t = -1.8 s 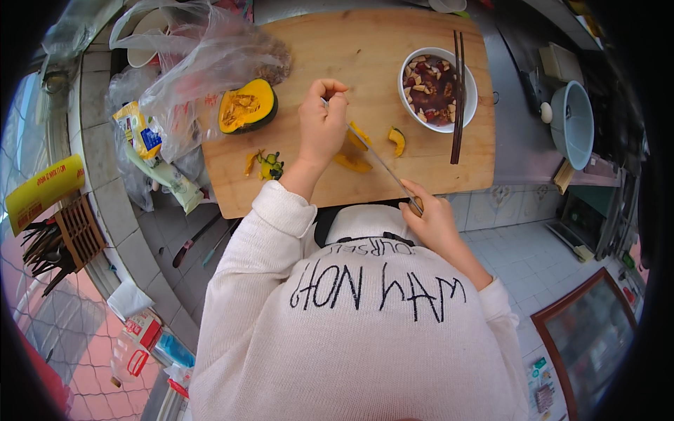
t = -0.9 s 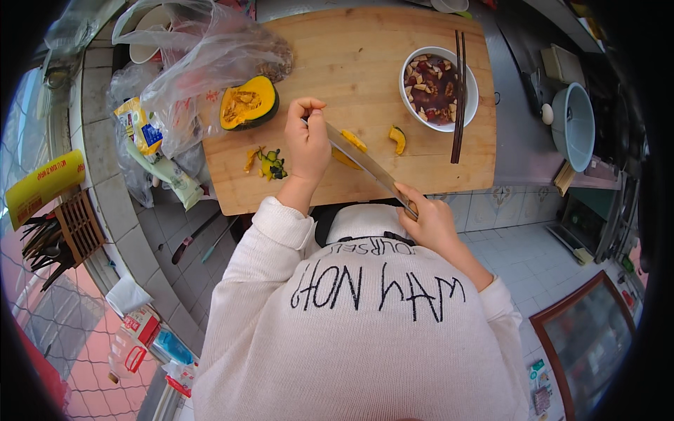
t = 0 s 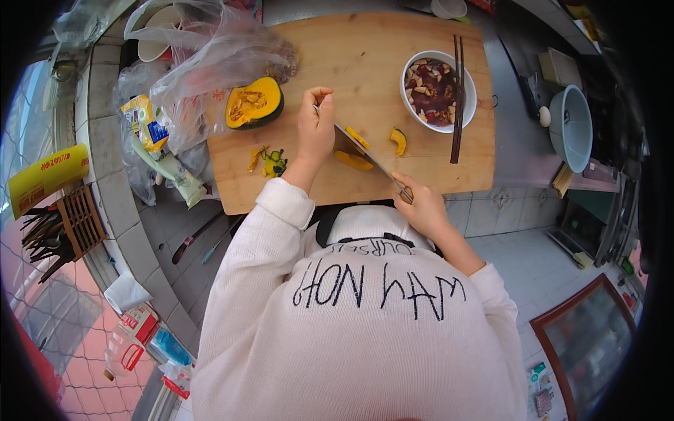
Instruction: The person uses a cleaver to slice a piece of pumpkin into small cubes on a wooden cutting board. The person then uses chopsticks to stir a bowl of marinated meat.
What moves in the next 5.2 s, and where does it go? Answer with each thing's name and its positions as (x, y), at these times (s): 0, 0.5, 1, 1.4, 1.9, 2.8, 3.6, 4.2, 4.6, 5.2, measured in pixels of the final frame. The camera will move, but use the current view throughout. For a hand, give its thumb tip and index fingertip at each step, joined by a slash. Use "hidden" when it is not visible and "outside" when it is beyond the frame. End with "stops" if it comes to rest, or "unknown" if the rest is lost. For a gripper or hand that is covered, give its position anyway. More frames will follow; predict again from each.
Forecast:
steel cleaver: (366, 154) (378, 147) (366, 165) (351, 176) (348, 175) (367, 159) (368, 176) (365, 176) (362, 173) (368, 167)
left hand: (327, 100)/(329, 94) (335, 154)/(338, 140) (336, 169)/(338, 161) (337, 182)/(335, 172) (334, 181)/(333, 172) (333, 172)/(334, 167) (319, 149)/(316, 143) (316, 138)/(317, 131) (314, 133)/(316, 129) (321, 151)/(313, 137)
right hand: (397, 197)/(394, 177) (400, 211)/(404, 185) (398, 223)/(399, 196) (392, 225)/(390, 199) (386, 218)/(386, 196) (393, 210)/(395, 189) (408, 222)/(405, 198) (404, 215)/(401, 192) (403, 211)/(399, 189) (399, 212)/(398, 189)

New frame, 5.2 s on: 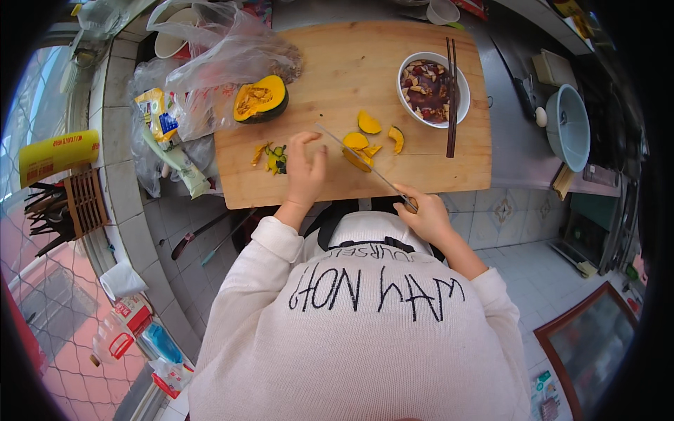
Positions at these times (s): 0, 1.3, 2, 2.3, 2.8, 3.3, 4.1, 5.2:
steel cleaver: (366, 164) (388, 152) (360, 158) (355, 151) (352, 151) (350, 148) (356, 144) (342, 152)
thick yellow pumpkin chunk: (355, 140) (375, 127) stops
left hand: (321, 146)/(314, 133) (341, 166)/(338, 152) (346, 171)/(346, 164) (346, 169)/(346, 166) (347, 168)/(349, 161) (345, 166)/(345, 163) (338, 170)/(339, 163) (339, 167)/(340, 165)
right hand: (397, 208)/(397, 186) (409, 205)/(414, 187) (393, 209)/(395, 187) (387, 197)/(387, 175) (385, 197)/(385, 177) (377, 198)/(380, 178) (378, 194)/(382, 175) (373, 197)/(375, 178)

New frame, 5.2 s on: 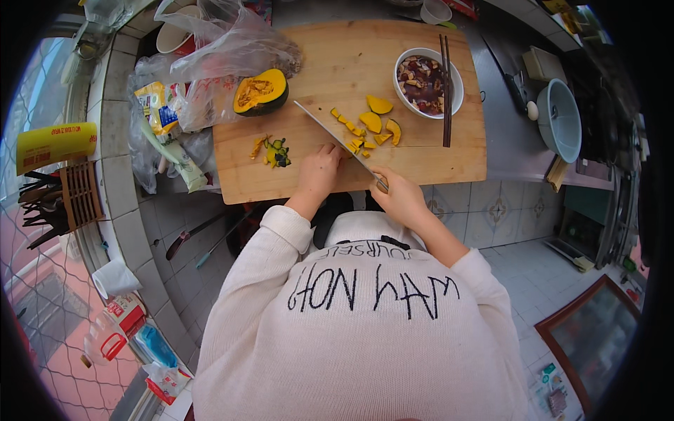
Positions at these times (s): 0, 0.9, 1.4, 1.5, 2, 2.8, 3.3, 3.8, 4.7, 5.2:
steel cleaver: (341, 144) (383, 124) (389, 125) (379, 130) (363, 139) (358, 140) (358, 140) (353, 150) (345, 153) (367, 141)
thick yellow pumpkin chunk: (371, 122) (371, 122) (368, 129) (364, 133) (345, 151) (351, 145) stops
left hand: (337, 161)/(338, 159) (358, 136)/(354, 127) (358, 134)/(362, 128) (343, 143)/(346, 135) (334, 158)/(338, 153) (346, 157)/(344, 150) (345, 157)/(349, 142) (318, 150)/(318, 138) (319, 153)/(318, 144) (340, 155)/(346, 138)
right hand: (372, 188)/(373, 169) (399, 181)/(403, 161) (405, 182)/(410, 163) (400, 186)/(403, 168) (387, 188)/(390, 171) (382, 192)/(385, 172) (388, 189)/(390, 169) (385, 195)/(385, 174) (381, 193)/(379, 174) (391, 192)/(394, 173)

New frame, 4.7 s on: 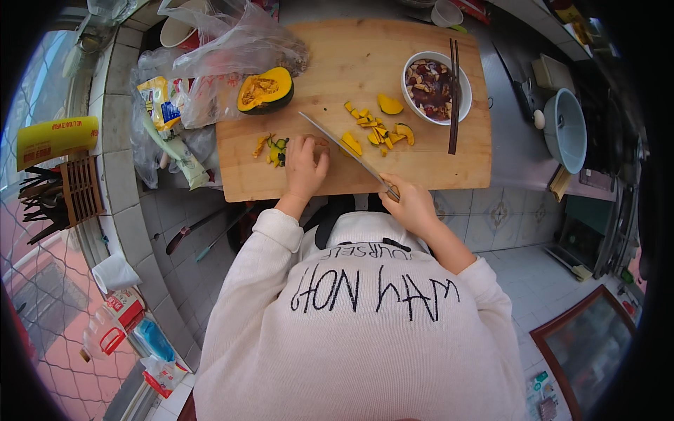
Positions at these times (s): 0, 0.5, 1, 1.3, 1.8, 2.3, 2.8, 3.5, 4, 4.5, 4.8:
steel cleaver: (351, 154) (374, 142) (367, 144) (363, 143) (358, 145) (368, 143) (421, 137) (404, 136) (403, 132) (392, 138) (367, 150)
curved pumpkin wedge with green rind: (406, 133) (406, 133) (406, 133) (406, 133) (406, 133) (406, 133) (416, 133) (355, 125) (324, 132) stops
left hand: (325, 152)/(324, 143) (345, 155)/(352, 138) (346, 155)/(343, 142) (345, 152)/(344, 144) (346, 150)/(345, 147) (352, 147)/(350, 143) (402, 140)/(405, 128) (349, 135)/(346, 124) (380, 139)/(381, 127) (353, 158)/(353, 148) (333, 160)/(330, 152)
right hand: (385, 196)/(384, 177) (395, 196)/(399, 176) (390, 195)/(394, 175) (390, 195)/(393, 176) (384, 193)/(387, 174) (388, 198)/(391, 179) (425, 194)/(433, 175) (416, 197)/(421, 176) (413, 195)/(421, 174) (408, 198)/(413, 177) (391, 203)/(394, 184)

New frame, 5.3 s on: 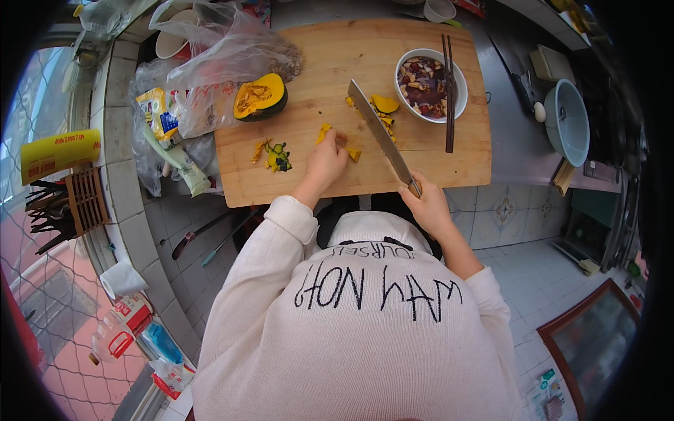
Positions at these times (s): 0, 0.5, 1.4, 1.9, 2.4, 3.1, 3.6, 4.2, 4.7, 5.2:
steel cleaver: (383, 137) (367, 148) (374, 139) (372, 146) (366, 148) (360, 147) (361, 140) (359, 142) (349, 146) (402, 127)
curved pumpkin wedge with green rind: (323, 133) (312, 128) (319, 127) (324, 136) (351, 151) (354, 152) (354, 150) (353, 151) hidden hidden
left hand: (342, 149)/(341, 138) (351, 153)/(347, 149) (322, 135)/(316, 123) (320, 146)/(317, 136) (342, 159)/(342, 152) (346, 162)/(342, 159) (343, 158)/(340, 156) (343, 156)/(340, 155) (342, 158)/(338, 155) (368, 125)/(364, 115)
right hand: (400, 189)/(405, 174) (391, 203)/(395, 182) (393, 195)/(400, 177) (392, 198)/(397, 180) (389, 204)/(393, 182) (384, 202)/(387, 180) (384, 189)/(388, 172) (384, 196)/(387, 178) (377, 195)/(379, 175) (412, 188)/(419, 166)

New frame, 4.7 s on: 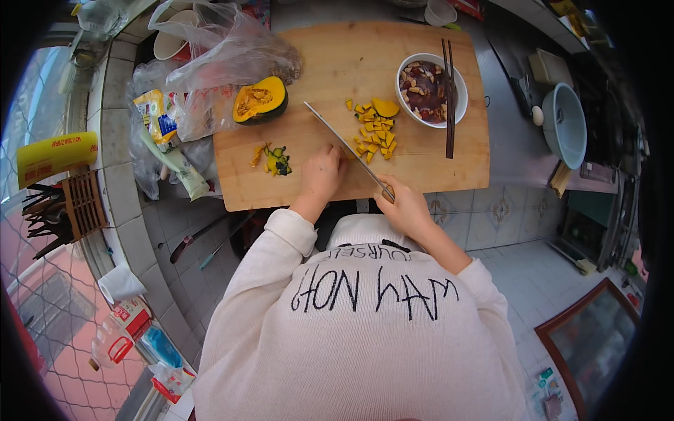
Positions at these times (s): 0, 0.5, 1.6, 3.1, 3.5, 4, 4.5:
steel cleaver: (350, 148) (403, 130) (369, 150) (346, 159) (361, 152) (361, 147) (374, 140)
half-moon yellow pumpkin chunk: (385, 107) (385, 107) (330, 149) (346, 146) (346, 146) (344, 146) (347, 151)
left hand: (342, 160)/(338, 157) (368, 128)/(365, 117) (332, 153)/(324, 145) (310, 123)/(297, 109) (297, 123)/(293, 108) (336, 146)/(333, 136) (332, 152)/(344, 134)
right hand: (377, 198)/(379, 178) (413, 191)/(419, 169) (392, 200)/(395, 183) (383, 200)/(382, 180) (389, 198)/(390, 179) (389, 199)/(391, 179) (397, 195)/(400, 178)

